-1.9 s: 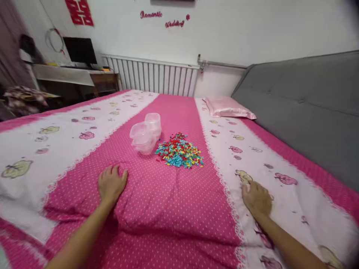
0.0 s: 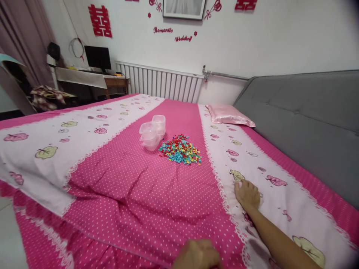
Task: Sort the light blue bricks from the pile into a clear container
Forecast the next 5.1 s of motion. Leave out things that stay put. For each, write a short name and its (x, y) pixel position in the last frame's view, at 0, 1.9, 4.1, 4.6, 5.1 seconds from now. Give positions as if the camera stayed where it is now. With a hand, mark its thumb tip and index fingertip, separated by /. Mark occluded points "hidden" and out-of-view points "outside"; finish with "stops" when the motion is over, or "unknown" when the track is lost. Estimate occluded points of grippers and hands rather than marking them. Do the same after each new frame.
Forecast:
clear plastic container: (148, 132) (148, 132) (148, 132) (149, 131) (188, 138)
clear plastic lid: (148, 128) (148, 128) (148, 128) (147, 127) (187, 135)
left hand: outside (204, 188)/(209, 188) (149, 130)/(147, 130) (154, 129)/(140, 129) (188, 143)/(177, 129)
right hand: (238, 182)/(243, 181) (240, 186)/(246, 182) (206, 125)/(209, 122) (211, 136)/(214, 134) (207, 137)/(209, 129)

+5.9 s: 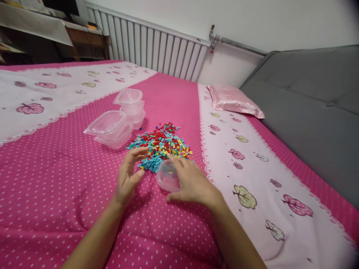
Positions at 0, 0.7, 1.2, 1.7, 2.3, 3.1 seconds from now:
clear plastic container: (171, 177) (170, 201) (170, 201) (170, 201) (164, 184) (167, 193)
clear plastic lid: (170, 171) (168, 199) (168, 199) (168, 199) (165, 178) (198, 171)

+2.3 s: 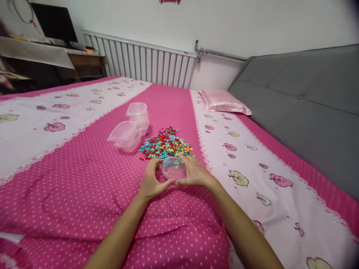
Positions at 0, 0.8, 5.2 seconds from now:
clear plastic container: (174, 172) (177, 180) (213, 145)
clear plastic lid: (174, 167) (198, 158) (189, 133)
left hand: (173, 177)/(164, 161) (176, 193)/(171, 165) unknown
right hand: (174, 186)/(177, 154) (200, 155)/(193, 161) (180, 136)/(172, 138)

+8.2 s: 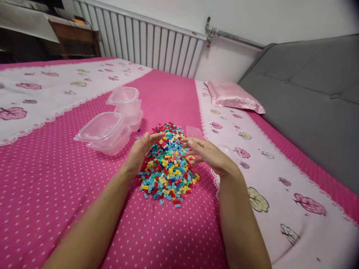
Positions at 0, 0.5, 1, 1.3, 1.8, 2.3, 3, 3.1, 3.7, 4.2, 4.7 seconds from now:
left hand: (150, 133)/(166, 136) (170, 151)/(173, 147) (165, 144)/(166, 146) (164, 144)/(165, 147) (164, 143)/(164, 148) (163, 144)/(163, 148) (163, 143)/(163, 148) (163, 144)/(163, 148) (154, 146)/(156, 145) (111, 175)/(111, 172) (113, 171)/(108, 169)
right hand: (188, 141)/(180, 141) (188, 153)/(183, 149) (183, 154)/(181, 153) (200, 136)/(202, 135) (184, 150)/(186, 150) (193, 140)/(197, 140) (187, 148)/(186, 145) (187, 148)/(185, 145) (193, 144)/(194, 147) (197, 151)/(197, 153) (190, 155)/(189, 156)

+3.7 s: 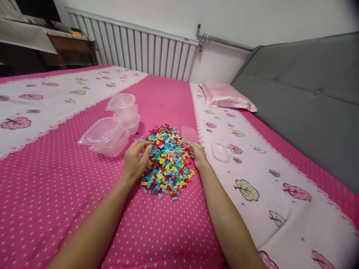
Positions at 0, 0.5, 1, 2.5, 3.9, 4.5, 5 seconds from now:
left hand: (151, 146)/(153, 145) (113, 174)/(113, 172) (114, 171)/(110, 170) (127, 159)/(123, 162) stops
right hand: (187, 143)/(189, 146) (192, 149)/(192, 151) (186, 153)/(185, 155) (186, 150)/(187, 151) (178, 163)/(179, 161) (196, 148)/(196, 148) (192, 151)/(192, 151)

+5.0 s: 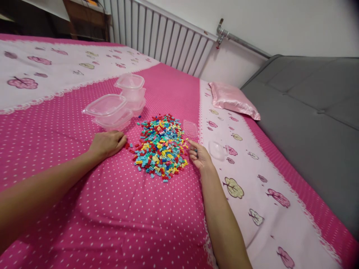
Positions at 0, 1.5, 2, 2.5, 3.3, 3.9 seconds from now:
clear plastic container: (217, 151) (217, 151) (217, 151) (213, 145) (206, 135) (124, 186)
handful of light blue bricks: (196, 152) hidden (194, 153) (216, 149) hidden hidden
left hand: (126, 137)/(122, 141) (126, 137)/(122, 140) (126, 137)/(121, 140) (128, 136)/(124, 132) (125, 132)/(121, 133) (123, 133)/(120, 135)
right hand: (189, 141)/(190, 142) (178, 150)/(180, 148) (185, 142)/(188, 144) (214, 138)/(212, 138) (208, 140)/(209, 140) (147, 194)/(146, 198)

